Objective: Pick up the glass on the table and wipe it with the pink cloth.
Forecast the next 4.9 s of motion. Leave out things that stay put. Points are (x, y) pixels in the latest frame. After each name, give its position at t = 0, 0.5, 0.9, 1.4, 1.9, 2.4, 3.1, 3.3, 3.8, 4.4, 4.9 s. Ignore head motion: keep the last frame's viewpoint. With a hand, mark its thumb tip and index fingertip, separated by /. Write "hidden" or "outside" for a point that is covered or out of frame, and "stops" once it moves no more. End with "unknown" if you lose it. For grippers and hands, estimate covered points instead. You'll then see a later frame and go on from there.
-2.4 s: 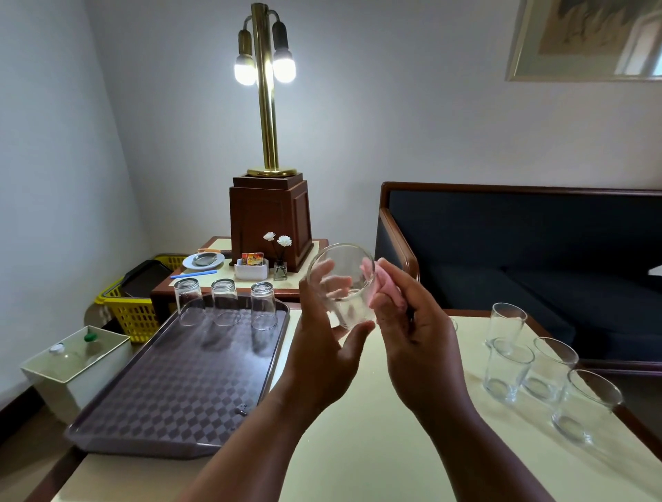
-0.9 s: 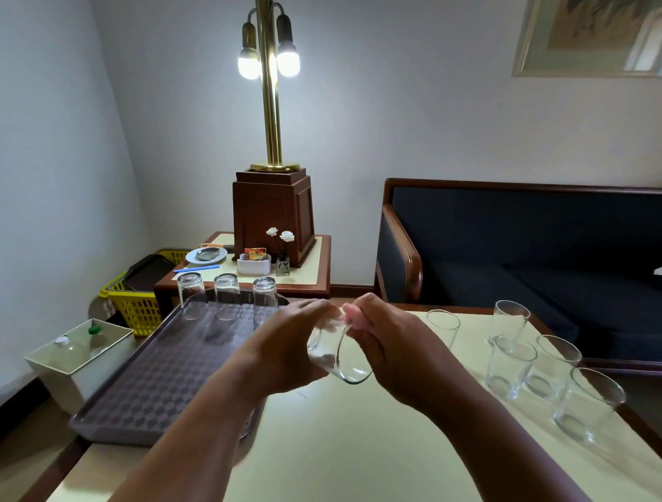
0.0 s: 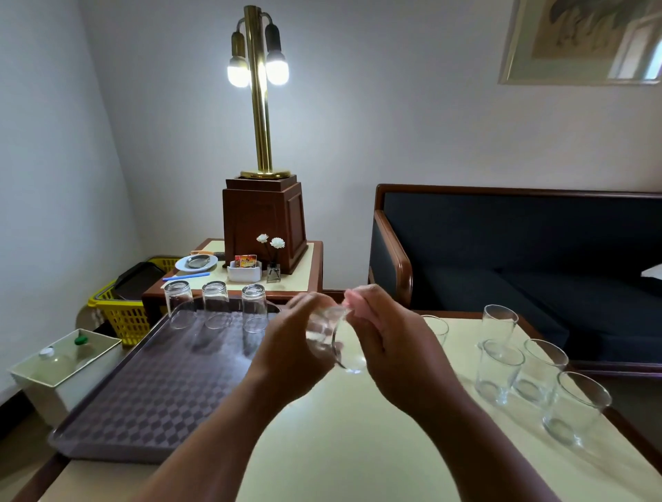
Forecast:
clear drinking glass: (337, 337) (337, 323) (341, 323) (348, 322) (355, 322) (355, 345) (360, 328) (350, 353) (349, 333) (354, 324) (354, 326)
pink cloth: (356, 303) (374, 305) (376, 309) (384, 310) (390, 310) (379, 315) (388, 332) (363, 321) (382, 308) (390, 313) (393, 308)
left hand: (342, 342)/(334, 304) (344, 333)/(325, 302) (348, 333)/(328, 296) (361, 334)/(333, 295) (360, 335)/(344, 295) (367, 368)/(359, 312) (356, 334)/(340, 301) (360, 362)/(350, 315) (357, 340)/(340, 309) (358, 334)/(341, 293) (356, 343)/(338, 286)
right hand: (352, 306)/(347, 294) (362, 305)/(360, 292) (366, 303)/(363, 288) (375, 306)/(374, 292) (376, 305)/(373, 291) (371, 312)/(363, 294) (377, 326)/(362, 330) (366, 315)/(359, 295) (378, 303)/(374, 291) (375, 312)/(375, 292) (379, 311)/(380, 297)

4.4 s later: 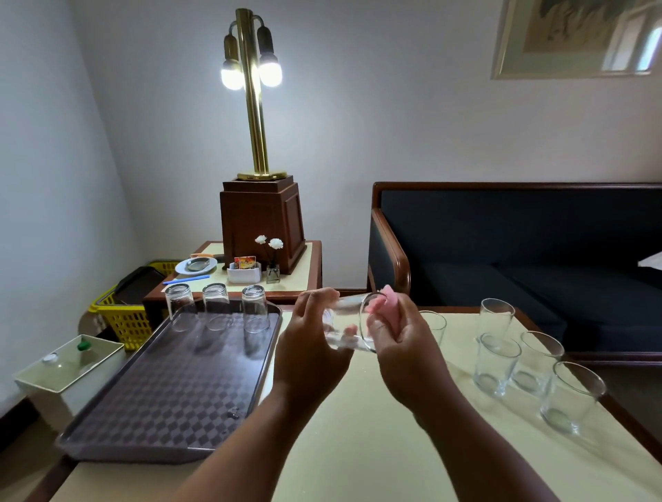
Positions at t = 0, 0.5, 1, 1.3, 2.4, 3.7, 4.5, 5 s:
clear drinking glass: (352, 321) (351, 323) (317, 326) (332, 334) (348, 334) stops
pink cloth: (386, 308) (389, 304) (347, 342) (385, 303) (357, 309) (358, 304) (350, 312) (359, 306)
left hand: (356, 330)/(338, 291) (354, 339)/(335, 284) (319, 299)/(337, 314) (356, 354)/(333, 318) (369, 351)/(353, 315) (371, 351)/(354, 310) (364, 345)/(345, 315) (369, 350)/(351, 313)
right hand: (372, 308)/(371, 289) (375, 308)/(376, 294) (340, 337)/(345, 298) (370, 310)/(391, 298) (360, 315)/(350, 293) (359, 311)/(348, 289) (353, 321)/(343, 296) (358, 313)/(348, 291)

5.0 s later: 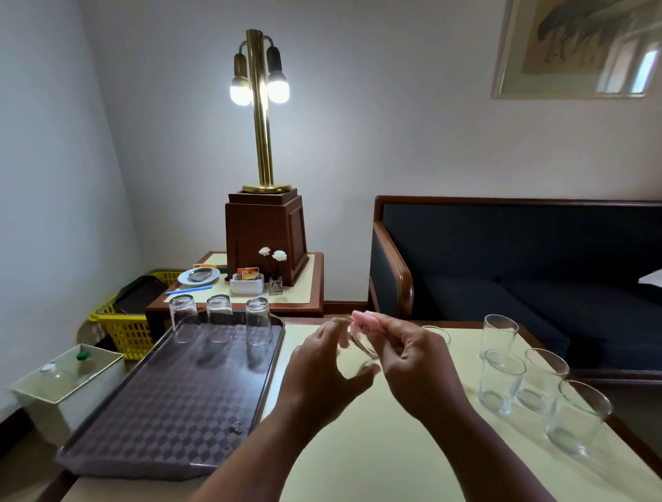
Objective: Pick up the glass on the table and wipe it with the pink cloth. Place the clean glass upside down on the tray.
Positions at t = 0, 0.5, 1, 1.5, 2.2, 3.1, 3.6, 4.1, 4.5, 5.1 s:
clear drinking glass: (355, 349) (347, 349) (302, 356) (240, 352) (251, 345) stops
clear drinking glass: (438, 338) (438, 338) (438, 338) (438, 338) (438, 338) (438, 338) (432, 350) (366, 343) (318, 347) (323, 328)
pink cloth: (367, 322) (357, 331) (376, 334) (324, 401) (302, 378) (452, 423) (448, 403) (429, 388) (348, 345) (344, 314)
left hand: (376, 366)/(358, 328) (368, 363)/(352, 329) (308, 325)/(310, 342) (251, 339)/(234, 343) (270, 350)/(234, 332) (379, 413)/(376, 397) (439, 364)/(415, 327) (377, 359)/(356, 335) (346, 371)/(313, 324) (346, 355)/(323, 311)
right hand: (366, 329)/(356, 306) (360, 336)/(350, 314) (376, 341)/(373, 325) (323, 415)/(320, 386) (300, 394)/(298, 367) (466, 438)/(458, 434) (448, 407)/(440, 393) (431, 392)/(425, 388) (348, 333)/(335, 306) (348, 320)/(343, 276)

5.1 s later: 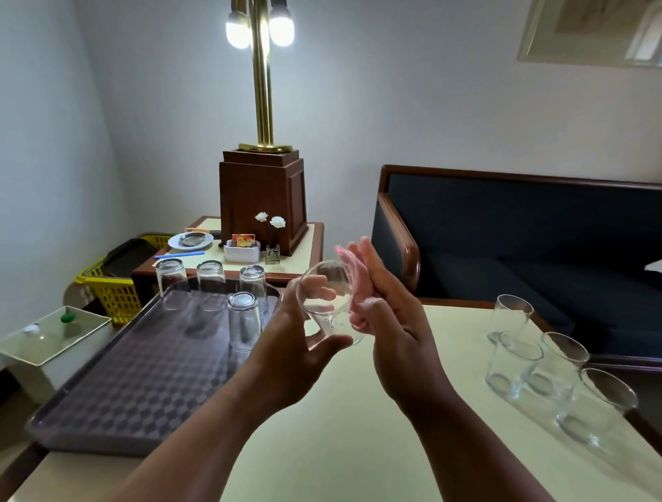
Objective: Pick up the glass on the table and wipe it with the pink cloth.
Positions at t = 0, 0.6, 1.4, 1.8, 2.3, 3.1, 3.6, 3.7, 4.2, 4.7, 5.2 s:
clear drinking glass: (331, 301) (327, 292) (339, 290) (347, 292) (343, 288) (347, 287) (342, 283) (341, 285) (348, 288) (352, 291) (339, 289)
pink cloth: (357, 286) (360, 287) (374, 296) (377, 294) (374, 288) (383, 289) (382, 289) (376, 284) (384, 293) (383, 300) (373, 289)
left hand: (354, 334)/(329, 281) (360, 329)/(320, 271) (365, 329)/(317, 261) (376, 333)/(335, 262) (366, 323)/(323, 258) (372, 323)/(326, 250) (370, 322)/(326, 252) (356, 328)/(322, 255) (367, 328)/(329, 256) (364, 333)/(332, 268) (360, 333)/(322, 256)
right hand: (361, 294)/(356, 241) (362, 305)/(349, 259) (379, 307)/(366, 258) (384, 303)/(370, 255) (379, 294)/(370, 243) (387, 297)/(371, 249) (380, 295)/(366, 250) (381, 293)/(368, 243) (391, 293)/(372, 248) (384, 284)/(369, 253) (381, 292)/(365, 246)

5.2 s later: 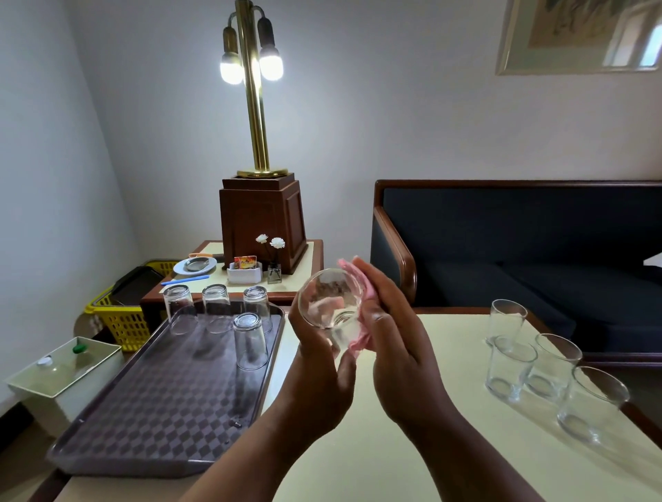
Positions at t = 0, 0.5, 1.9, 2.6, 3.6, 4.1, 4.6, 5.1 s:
clear drinking glass: (332, 306) (343, 301) (334, 308) (339, 308) (337, 343) (339, 380) (334, 360) (338, 383)
pink cloth: (361, 304) (371, 304) (362, 310) (368, 314) (361, 317) (338, 344) (362, 342) (347, 348)
left hand: (355, 345)/(316, 277) (358, 337)/(312, 270) (368, 340)/(315, 278) (356, 347)/(317, 277) (345, 376)/(337, 314) (345, 393)/(343, 341) (333, 371)/(327, 334) (342, 412)/(343, 356)
right hand: (369, 306)/(352, 266) (378, 305)/(359, 270) (376, 309)/(356, 273) (375, 307)/(356, 272) (339, 332)/(353, 272) (343, 344)/(340, 343) (351, 349)/(343, 322) (347, 355)/(346, 351)

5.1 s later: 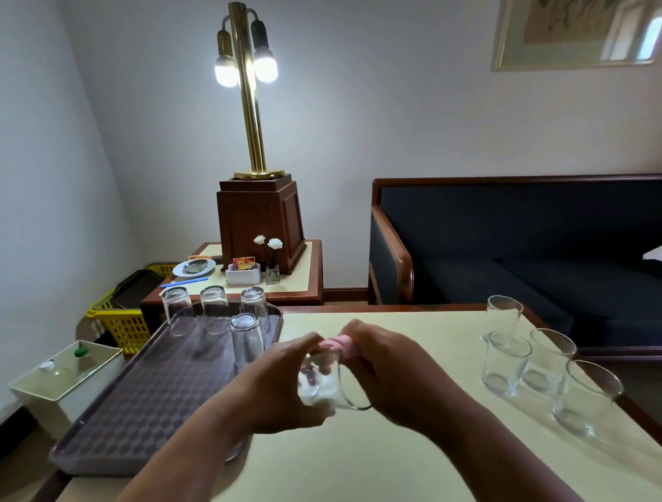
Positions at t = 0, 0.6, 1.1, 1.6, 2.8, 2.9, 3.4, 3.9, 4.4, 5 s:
clear drinking glass: (332, 380) (328, 365) (333, 343) (335, 340) (337, 350) (339, 341) (343, 342) (334, 354) (346, 369) (340, 344)
pink cloth: (339, 346) (341, 332) (367, 312) (366, 316) (366, 319) (373, 322) (373, 321) (358, 325) (355, 337) (371, 318)
left hand: (336, 409)/(337, 353) (339, 387)/(341, 338) (346, 366)/(335, 320) (341, 350)/(323, 315) (353, 371)/(339, 330) (345, 350)/(325, 315) (350, 353)/(331, 312) (349, 376)/(334, 318) (360, 404)/(353, 332) (351, 361)/(331, 323)
right hand: (340, 352)/(339, 348) (338, 335)/(330, 329) (356, 316)/(348, 307) (356, 323)/(351, 310) (357, 325)/(348, 312) (359, 330)/(355, 326) (361, 327)/(358, 309) (352, 334)/(344, 320) (356, 343)/(349, 336) (361, 324)/(354, 318)

